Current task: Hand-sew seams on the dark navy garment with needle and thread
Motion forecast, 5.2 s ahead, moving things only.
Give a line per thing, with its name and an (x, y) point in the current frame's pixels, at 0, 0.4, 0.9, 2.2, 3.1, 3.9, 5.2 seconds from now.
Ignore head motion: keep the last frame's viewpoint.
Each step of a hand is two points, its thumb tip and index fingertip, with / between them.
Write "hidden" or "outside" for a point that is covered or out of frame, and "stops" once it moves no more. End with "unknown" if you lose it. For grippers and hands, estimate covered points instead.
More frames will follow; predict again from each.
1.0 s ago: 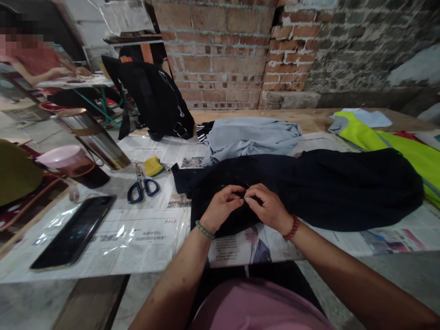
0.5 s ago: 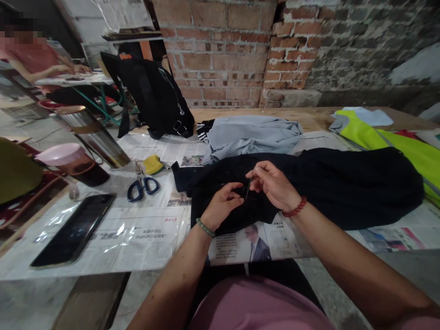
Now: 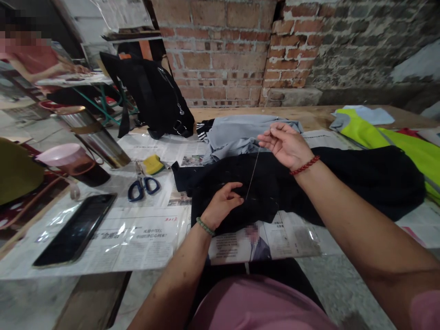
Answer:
sewing needle with thread: (260, 140) (268, 126) (251, 184) (317, 236) (250, 210) (249, 205) (245, 192)
left hand: (245, 200)/(244, 187) (245, 200)/(244, 187) (246, 200)/(245, 186) (243, 202)/(243, 206) (245, 207)/(247, 205) (244, 207)/(249, 205) (242, 201)/(240, 206)
right hand: (270, 131)/(274, 129) (278, 116)/(283, 115) (257, 181)/(253, 181) (375, 248)/(334, 248) (252, 215)/(250, 221) (255, 213)/(251, 211) (246, 183)/(247, 185)

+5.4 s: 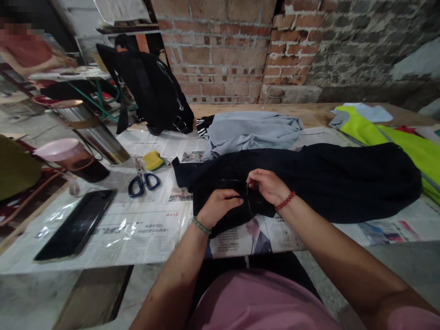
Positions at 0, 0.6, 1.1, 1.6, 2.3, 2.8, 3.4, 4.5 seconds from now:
sewing needle with thread: (247, 182) (257, 142) (263, 132) (261, 173) (248, 193) (249, 195) (249, 195) (259, 184)
right hand: (249, 175)/(251, 177) (262, 142)/(262, 139) (265, 130)/(264, 129) (264, 179)/(260, 180) (258, 194)/(248, 195) (261, 197)/(248, 198) (259, 198)/(249, 200) (264, 193)/(259, 185)

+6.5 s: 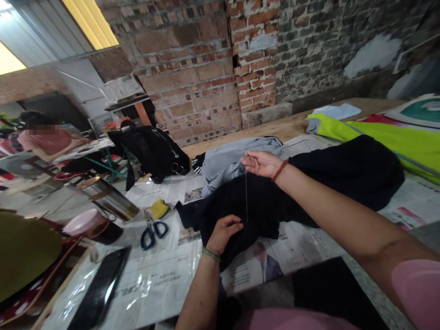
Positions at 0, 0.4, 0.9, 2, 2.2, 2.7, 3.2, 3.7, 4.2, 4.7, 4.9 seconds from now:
sewing needle with thread: (245, 158) (243, 148) (256, 203) (302, 206) (272, 224) (255, 227) (255, 227) (255, 227) (253, 225) (249, 212) (248, 218)
left hand: (243, 226)/(242, 225) (243, 226)/(241, 225) (244, 222)/(244, 224) (248, 222)/(249, 226) (248, 221)/(248, 226) (248, 225)/(249, 222) (248, 224)/(249, 223) (248, 224)/(249, 223) (250, 229)/(252, 228) (244, 223)/(247, 222) (242, 222)/(246, 221)
right hand: (247, 153)/(246, 154) (244, 148)/(242, 145) (262, 204)/(255, 204) (315, 197)/(310, 202) (281, 228)/(280, 235) (259, 231)/(257, 237) (260, 233)/(258, 238) (260, 233)/(258, 237) (255, 230)/(252, 231) (255, 206)/(252, 210) (250, 216)/(249, 219)

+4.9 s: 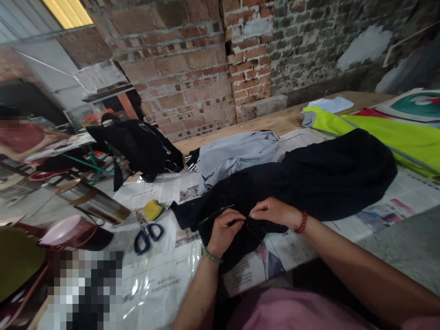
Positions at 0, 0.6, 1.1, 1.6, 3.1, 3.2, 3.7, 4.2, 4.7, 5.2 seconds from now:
sewing needle with thread: (248, 217) (246, 218) (246, 202) (235, 162) (240, 217) (240, 217) (239, 216) (238, 218) (248, 231) (237, 223)
left hand: (243, 222)/(247, 221) (243, 223)/(246, 219) (246, 227)/(245, 228) (243, 226)/(242, 225) (238, 226)/(238, 224) (238, 226)/(238, 224) (239, 227)/(240, 225) (238, 222)/(238, 220) stops
right hand: (251, 215)/(249, 218) (248, 217)/(247, 220) (245, 196)/(248, 199) (236, 161)/(236, 159) (244, 213)/(240, 218) (244, 213)/(240, 218) (240, 211)/(231, 213) (238, 211)/(227, 209) (252, 230)/(250, 233) (240, 228)/(237, 226)

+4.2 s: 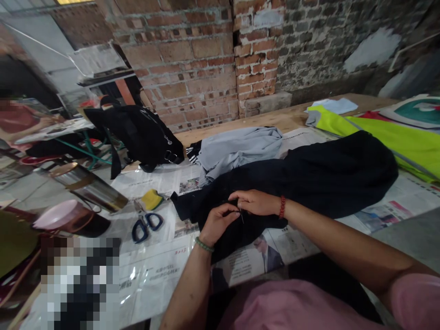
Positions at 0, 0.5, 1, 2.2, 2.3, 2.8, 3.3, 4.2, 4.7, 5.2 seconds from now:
sewing needle with thread: (240, 210) (250, 223) (238, 215) (239, 190) (237, 185) (242, 150) (240, 178) (254, 182) (297, 171) (241, 245)
left hand: (240, 214)/(239, 213) (238, 211)/(237, 215) (238, 212)/(239, 215) (239, 214)/(237, 214) (238, 214)/(237, 215) (238, 214)/(235, 214) (237, 213)/(235, 213) (224, 223)/(226, 217) (228, 219)/(229, 219) (224, 219)/(224, 218)
right hand: (240, 204)/(229, 201) (255, 222)/(251, 225) (242, 220)/(238, 218) (241, 188)/(241, 188) (240, 185)/(237, 182) (241, 152)/(239, 153) (246, 176)/(241, 176) (254, 184)/(251, 185) (291, 183)/(285, 178) (248, 255)/(246, 263)

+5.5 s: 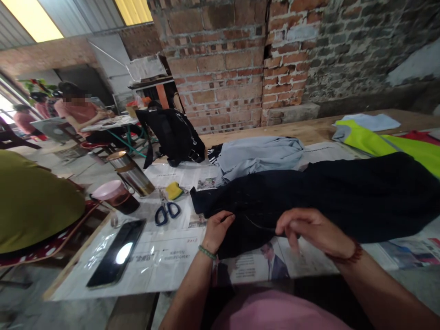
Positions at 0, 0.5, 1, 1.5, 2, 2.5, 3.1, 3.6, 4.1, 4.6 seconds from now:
sewing needle with thread: (277, 230) (318, 185) (325, 182) (329, 180) (247, 224) (241, 222) (239, 222) (236, 210) (236, 214) (238, 213)
right hand: (289, 226)/(282, 229) (312, 192)/(309, 188) (318, 188)/(316, 183) (323, 184)/(321, 180) (252, 228)/(247, 235) (244, 225)/(241, 233) (240, 223)/(242, 229) (253, 207)/(247, 205) (236, 214)/(234, 216) (241, 213)/(239, 213)

